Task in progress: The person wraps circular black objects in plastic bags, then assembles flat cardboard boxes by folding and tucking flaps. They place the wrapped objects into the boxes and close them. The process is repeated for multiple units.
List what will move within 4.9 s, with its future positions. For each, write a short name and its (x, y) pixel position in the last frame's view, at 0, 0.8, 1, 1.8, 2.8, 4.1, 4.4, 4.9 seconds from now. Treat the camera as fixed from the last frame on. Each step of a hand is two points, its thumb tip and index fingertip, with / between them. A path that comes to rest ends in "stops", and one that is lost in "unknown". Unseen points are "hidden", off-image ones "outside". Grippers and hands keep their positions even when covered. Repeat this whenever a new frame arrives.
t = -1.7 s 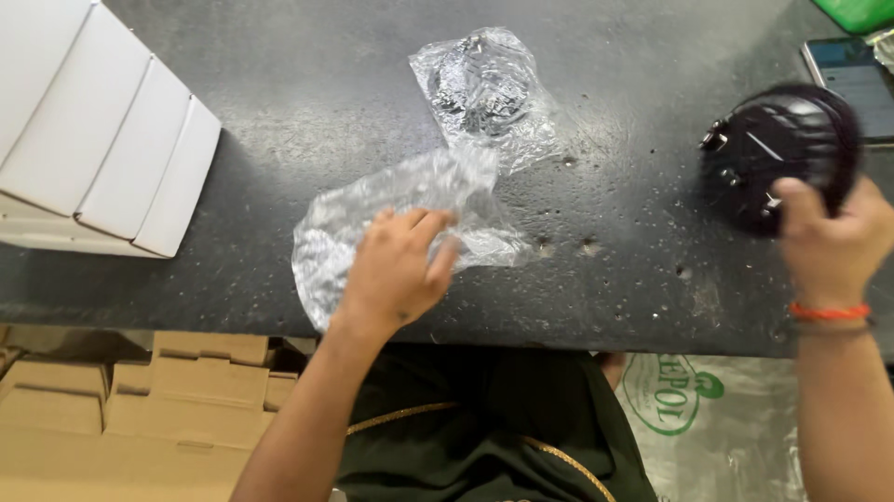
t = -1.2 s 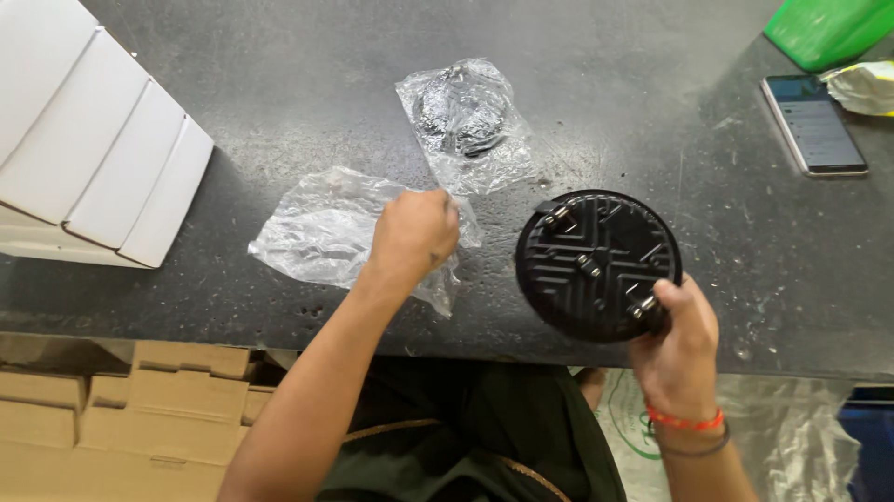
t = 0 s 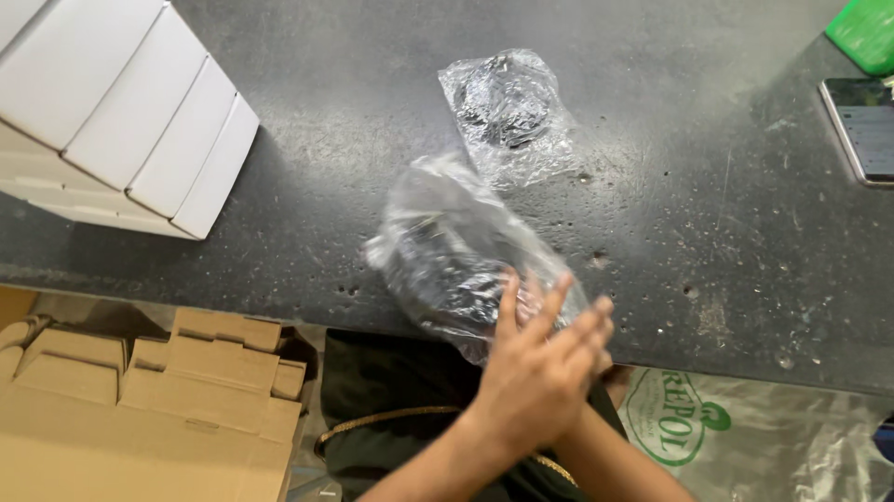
round black lamp with white face: (454, 275) (442, 214) (440, 202) (415, 214) (429, 250) (428, 227) (343, 160) (316, 141)
clear plastic bag: (458, 251) (454, 217) (457, 214) (427, 256) (423, 218) (429, 225) (341, 164) (315, 143)
round black lamp in clear bag: (506, 112) (506, 112) (506, 112) (506, 112) (506, 112) (506, 112) (506, 112) (519, 127)
left hand: (591, 353)/(596, 315) (476, 293)/(421, 257) (438, 287)/(416, 252) (360, 364)/(382, 341) (475, 294)/(461, 246) (417, 229)/(427, 186) (298, 133)/(265, 118) (483, 183)/(481, 155)
right hand: (483, 339)/(493, 284) (443, 272)/(449, 216) (438, 229)/(441, 179) (552, 365)/(551, 324) (485, 231)/(474, 197) (445, 227)/(445, 199) (546, 156)/(563, 113) (577, 183)/(594, 165)

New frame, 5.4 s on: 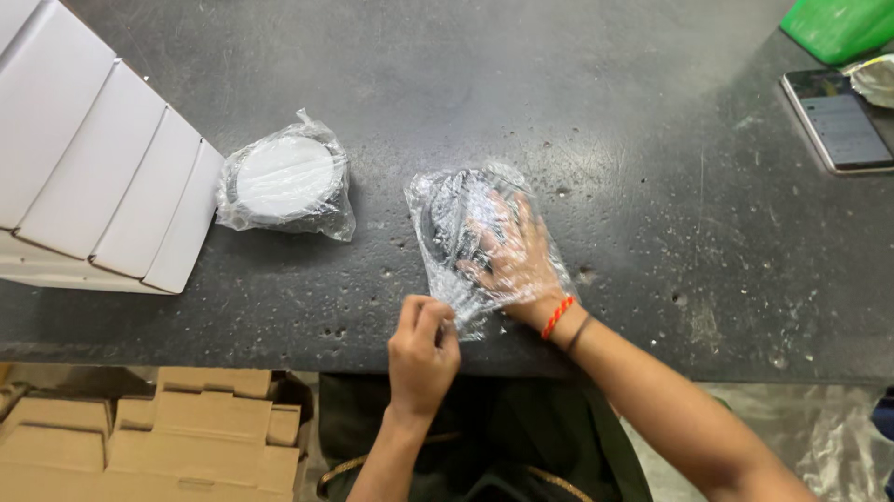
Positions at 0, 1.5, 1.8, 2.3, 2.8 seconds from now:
round black lamp in clear bag: (478, 230) (505, 282) (505, 304) (482, 254) (435, 228)
left hand: (444, 317)/(446, 311) (539, 325)/(513, 258) (486, 297)/(503, 267) (496, 263)/(501, 241) (423, 251)/(438, 215)
right hand: (471, 276)/(469, 229) (570, 276)/(551, 264) (563, 311)/(550, 301) (504, 257)/(500, 220) (525, 243)/(526, 231)

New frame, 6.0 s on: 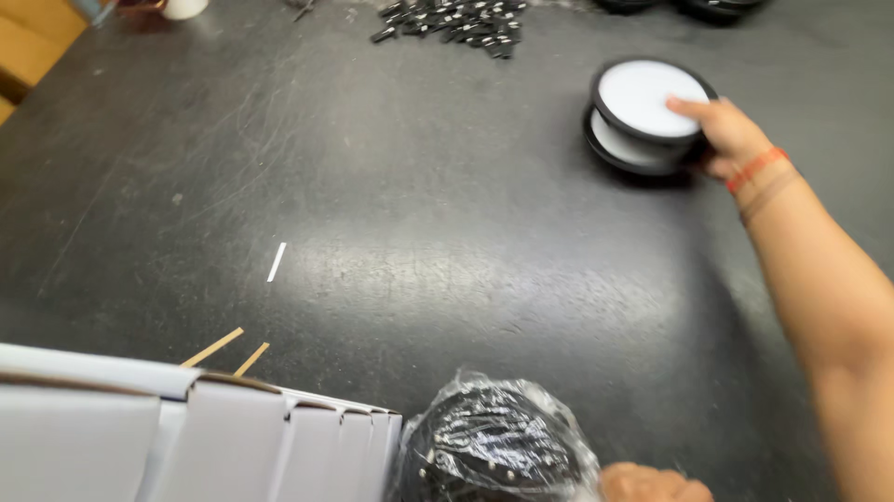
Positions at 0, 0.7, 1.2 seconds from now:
stack of round black and white lamps: (650, 117) outside outside
left hand: outside (626, 425)/(593, 420) outside
right hand: (673, 101)/(664, 100) outside outside

